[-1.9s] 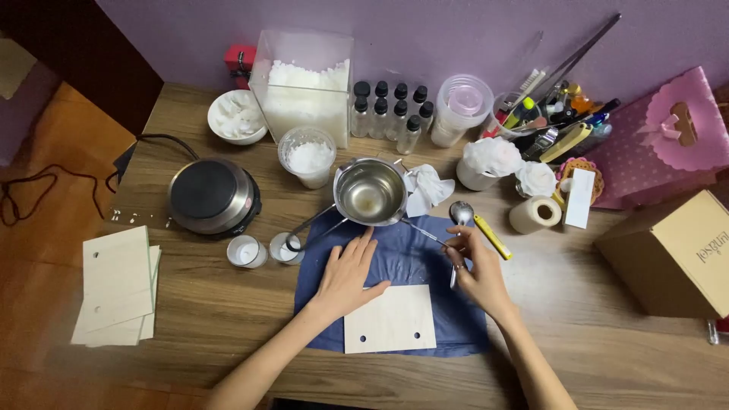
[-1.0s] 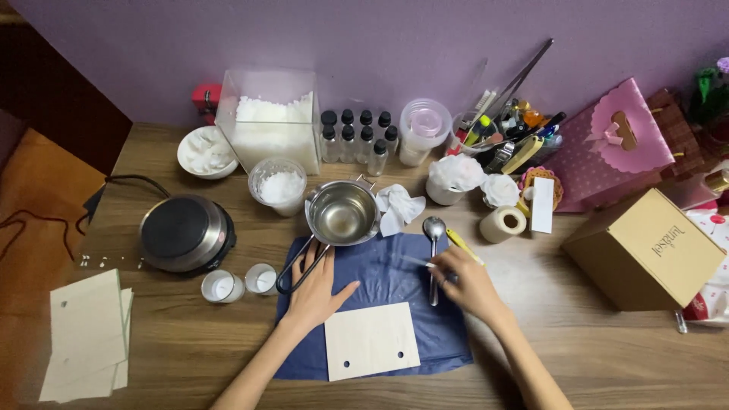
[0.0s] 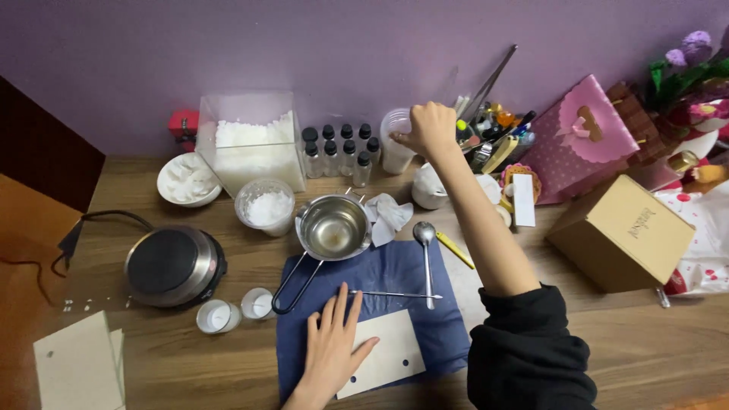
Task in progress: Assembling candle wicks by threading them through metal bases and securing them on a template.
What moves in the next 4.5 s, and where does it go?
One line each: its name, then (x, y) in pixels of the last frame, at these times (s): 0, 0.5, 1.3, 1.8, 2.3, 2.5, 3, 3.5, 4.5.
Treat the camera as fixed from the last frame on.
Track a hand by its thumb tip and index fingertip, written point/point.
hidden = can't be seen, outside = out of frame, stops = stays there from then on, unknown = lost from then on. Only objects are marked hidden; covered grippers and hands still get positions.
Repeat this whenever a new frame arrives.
purple-lidded jar wound with wick string: (402, 130) (417, 99) (546, 183) (459, 234) (469, 248) (479, 277) (463, 292) (475, 256) (408, 312)
left hand: (378, 339)/(359, 293) (377, 338)/(361, 295) (405, 337)/(403, 296) (410, 286)/(436, 274) (381, 283)/(406, 296) (372, 295)/(395, 318) (353, 347)/(382, 375) (399, 368)/(409, 396) (366, 305)/(378, 266)
right hand: (390, 136)/(422, 127) (409, 95)/(432, 82) (590, 194)/(559, 159) (503, 240)/(472, 208) (513, 257)/(490, 218) (521, 280)/(489, 240) (462, 317)/(462, 273) (497, 277)/(497, 254) (435, 336)/(433, 287)

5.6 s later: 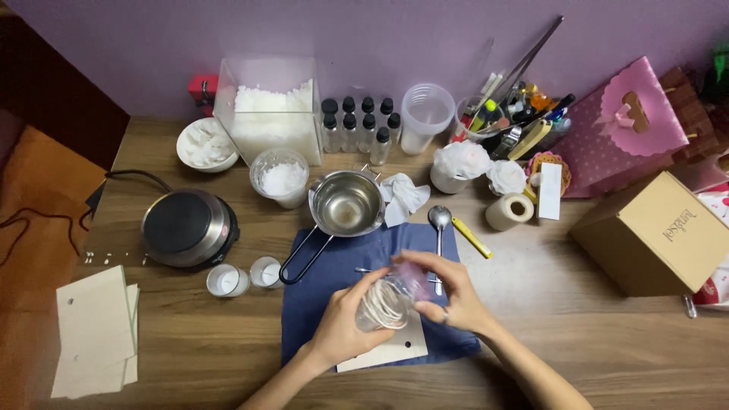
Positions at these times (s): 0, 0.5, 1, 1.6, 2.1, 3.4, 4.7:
purple-lidded jar wound with wick string: (391, 298) (375, 298) (378, 298) (377, 295) (364, 288) (379, 297) (387, 303)
stack of clear plastic cups: (425, 117) (422, 115) (421, 139) (428, 114) stops
small white flower: (450, 161) (450, 161) (450, 161) (450, 161) (450, 161) (412, 191) (439, 222)
left hand: (396, 328)/(388, 272) (388, 325)/(375, 281) (390, 328)/(377, 285) (388, 321)/(376, 284) (382, 307)/(357, 272) (389, 321)/(381, 284) (395, 328)/(389, 288)
right hand: (413, 305)/(401, 254) (424, 133)/(425, 126) (419, 161)/(418, 161) (432, 127)/(427, 121) (410, 283)/(394, 261) (431, 196)/(429, 194) (422, 240)/(436, 208)

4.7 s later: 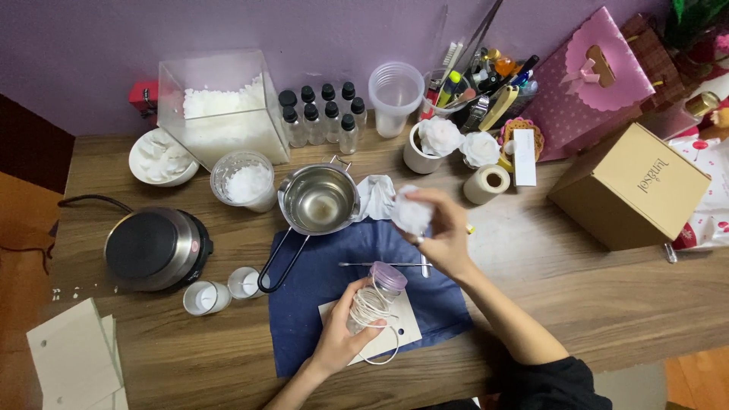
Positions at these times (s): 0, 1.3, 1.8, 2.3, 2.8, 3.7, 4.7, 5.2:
purple-lidded jar wound with wick string: (374, 298) (375, 298) (376, 299) (376, 299) (378, 300) (341, 274) (342, 284) (333, 295)
small white flower: (411, 213) (529, 147) (512, 171) (498, 176) stops
left hand: (385, 323)/(375, 282) (384, 321)/(374, 283) (386, 322)/(376, 284) (387, 323)/(376, 284) (387, 324)/(376, 285) (355, 297)/(331, 253) (341, 286)/(357, 265) (342, 302)/(352, 278)
right hand: (399, 232)/(409, 196) (517, 160)/(528, 131) (501, 180)/(513, 151) (489, 188)/(507, 159) (481, 191)/(508, 156) (368, 296)/(363, 289) (372, 275)/(373, 270) (411, 235)/(414, 234)

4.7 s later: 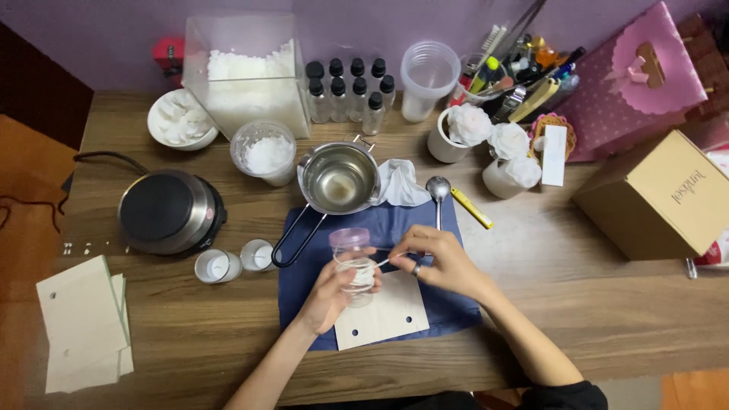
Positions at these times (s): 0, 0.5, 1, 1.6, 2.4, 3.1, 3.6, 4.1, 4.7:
purple-lidded jar wound with wick string: (355, 268) (345, 278) (340, 286) (364, 280) (354, 275) (359, 299) (350, 287) stops
left hand: (354, 270)/(372, 250) (355, 286)/(365, 262) (339, 302)/(355, 274) (357, 278)/(375, 244) (353, 277)/(350, 234) (354, 308)/(369, 257) (359, 285)/(361, 259) (365, 282)/(339, 226) (357, 279)/(350, 236)
right hand: (389, 262)/(390, 257) (430, 225)/(433, 224) (405, 273)/(406, 284) (404, 270)/(410, 272) (401, 250)/(408, 250) (402, 245)/(405, 245) (417, 236)/(417, 232) (428, 236)/(430, 236) (422, 239)/(425, 237)

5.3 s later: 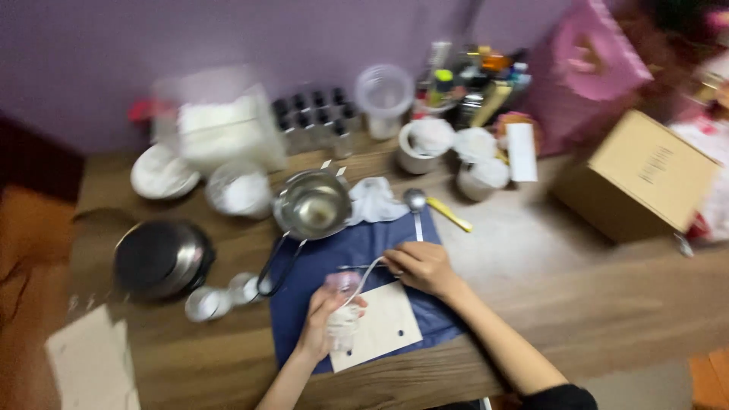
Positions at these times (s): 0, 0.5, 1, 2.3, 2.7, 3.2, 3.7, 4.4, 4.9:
purple-lidded jar wound with wick string: (344, 312) (347, 298) (340, 299) (338, 299) (333, 305) (350, 304) (342, 299) (329, 298) (337, 306)
left hand: (344, 296)/(355, 283) (331, 284)/(355, 276) (343, 288)/(354, 282) (338, 297)/(347, 277) (349, 298)/(345, 282) (354, 298)/(342, 261) (333, 284)/(340, 261) (330, 281)/(338, 274) (341, 288)/(337, 265)
right hand: (384, 259)/(388, 255) (382, 259)/(385, 257) (381, 263)/(382, 259) (385, 260)/(383, 265) (391, 269)/(395, 281) (399, 270)/(402, 267) (409, 240)/(415, 237) (448, 213)/(452, 201) (375, 266)/(379, 260)

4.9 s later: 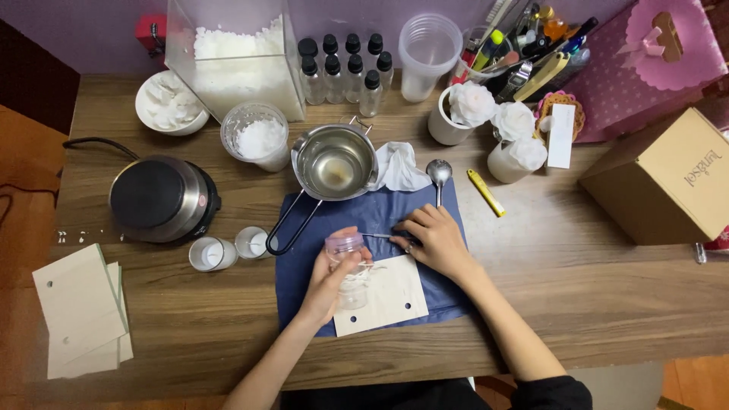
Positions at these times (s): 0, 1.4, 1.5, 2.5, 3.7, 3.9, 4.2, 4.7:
thin metal spatula: (399, 237) (478, 239) (473, 239) (461, 275) (463, 261) (461, 300) (448, 301) (428, 304)
purple-lidded jar wound with wick string: (349, 271) (359, 282) (358, 283) (374, 297) (371, 302) stops
left hand: (357, 254)/(352, 230) (371, 267)/(360, 235) (371, 268)/(360, 235) (397, 291)/(378, 259) (383, 268)/(375, 280) (384, 269)/(377, 278) (384, 272)/(377, 278) (385, 272)/(380, 270)
right hand: (393, 236)/(398, 230) (515, 223)/(487, 214) (476, 228)/(473, 215) (421, 285)/(425, 277) (434, 265)/(437, 262) (424, 291)/(425, 285) (417, 280)/(417, 278) (420, 298)/(410, 284)

